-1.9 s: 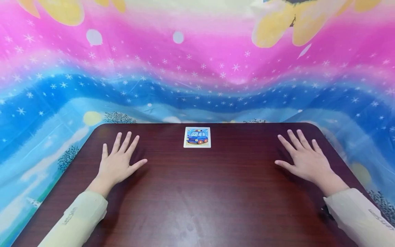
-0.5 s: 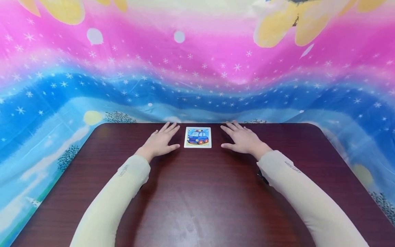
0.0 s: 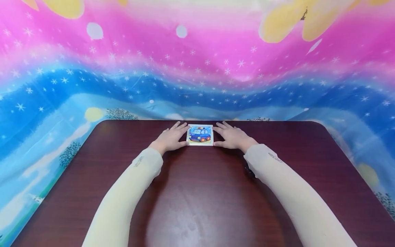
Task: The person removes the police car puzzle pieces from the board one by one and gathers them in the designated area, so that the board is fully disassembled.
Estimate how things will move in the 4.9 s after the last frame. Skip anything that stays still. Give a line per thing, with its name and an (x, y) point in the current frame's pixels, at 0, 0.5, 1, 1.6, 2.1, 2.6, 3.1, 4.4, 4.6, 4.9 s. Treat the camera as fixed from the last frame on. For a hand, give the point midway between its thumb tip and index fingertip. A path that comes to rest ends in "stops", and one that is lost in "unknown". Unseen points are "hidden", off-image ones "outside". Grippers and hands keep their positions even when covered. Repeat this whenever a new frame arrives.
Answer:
police car puzzle board: (200, 135) (200, 135) (201, 138) (204, 145) (207, 153) (209, 162) (211, 171) (214, 187) stops
left hand: (191, 135) (191, 136) (193, 140) (195, 147) (197, 154) (198, 162) (199, 173) (201, 187) stops

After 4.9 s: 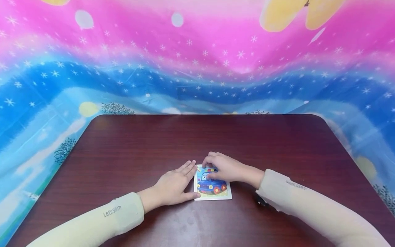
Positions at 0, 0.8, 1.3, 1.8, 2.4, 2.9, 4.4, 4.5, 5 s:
blue corner puzzle piece with yellow mark: (202, 171) (202, 172) (202, 171) (202, 171) (202, 170) (203, 170) (243, 161) (244, 163) (246, 166)
right hand: (206, 174) (204, 174) (204, 173) (205, 171) (204, 169) (206, 166) (246, 158) (247, 159) (249, 162)

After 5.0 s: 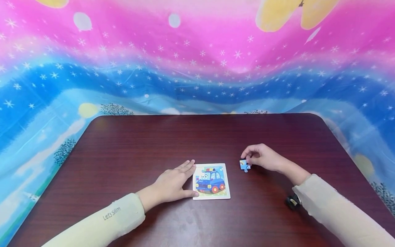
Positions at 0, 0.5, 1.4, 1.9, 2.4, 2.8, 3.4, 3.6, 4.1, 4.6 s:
puzzle piece with red siren: (210, 169) (210, 169) (210, 169) (209, 169) (209, 169) (208, 169) (208, 169) (208, 169) (211, 164) (222, 157)
right hand: (248, 161) (246, 157) (208, 171) (207, 175) (207, 174) (208, 174) (208, 171) (208, 170) (211, 164) (223, 155)

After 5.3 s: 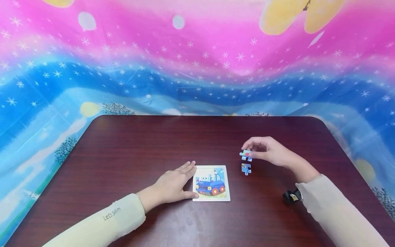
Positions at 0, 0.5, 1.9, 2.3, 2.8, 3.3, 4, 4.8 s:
puzzle piece with red siren: (246, 155) (260, 157) (261, 168) stops
right hand: (248, 153) (263, 155) (262, 166) (262, 162) (239, 162) (219, 173) (218, 178) (218, 177)

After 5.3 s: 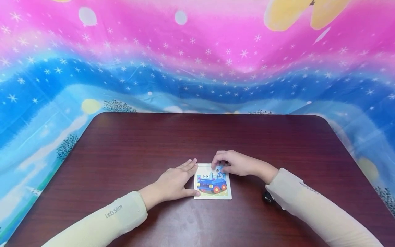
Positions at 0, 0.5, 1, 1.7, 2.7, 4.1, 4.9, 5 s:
light blue corner puzzle piece: (220, 169) (220, 169) (224, 167) (242, 160) (273, 160) (281, 169) stops
right hand: (218, 171) (218, 171) (222, 166) (240, 156) (272, 156) (281, 162) (252, 156) (245, 157)

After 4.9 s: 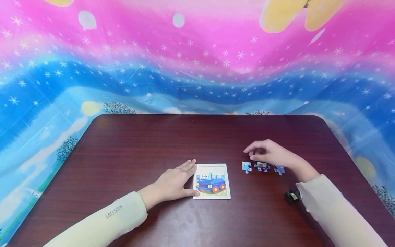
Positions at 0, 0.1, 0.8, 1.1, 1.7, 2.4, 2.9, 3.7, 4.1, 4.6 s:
right hand: (250, 156) (243, 156) (211, 171) (208, 177) (208, 180) (208, 180) (208, 180) (202, 181) stops

